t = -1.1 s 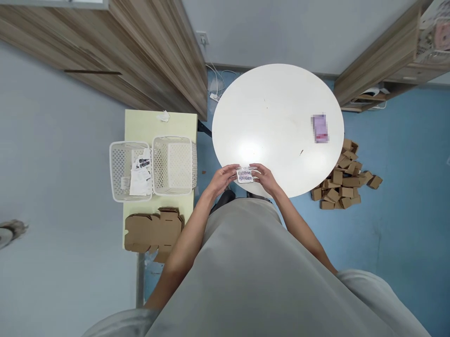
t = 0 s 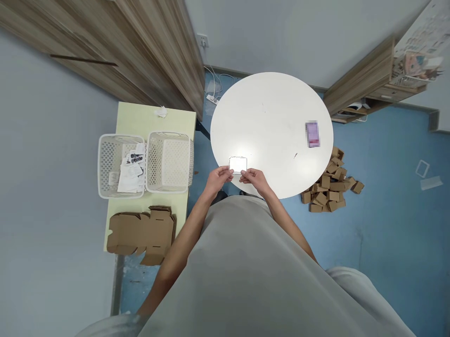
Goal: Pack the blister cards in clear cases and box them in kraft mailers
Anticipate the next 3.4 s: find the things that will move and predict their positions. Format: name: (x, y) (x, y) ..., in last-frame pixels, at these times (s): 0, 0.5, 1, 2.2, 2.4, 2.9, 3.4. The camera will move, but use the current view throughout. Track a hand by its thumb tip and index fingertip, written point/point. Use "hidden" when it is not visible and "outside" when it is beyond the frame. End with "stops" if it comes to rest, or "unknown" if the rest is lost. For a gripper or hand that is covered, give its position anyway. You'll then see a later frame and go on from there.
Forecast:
left hand: (235, 169)/(231, 168) (230, 170)/(227, 167) (214, 205)/(214, 204) (142, 220)/(151, 211) (130, 208)/(135, 199) (147, 193)/(143, 189) (150, 191)/(144, 188)
right hand: (241, 170)/(243, 177) (238, 168)/(242, 175) (241, 168)/(243, 171) (148, 191)/(156, 180) (135, 189)/(130, 177) (138, 179)/(126, 167) (137, 183)/(114, 166)

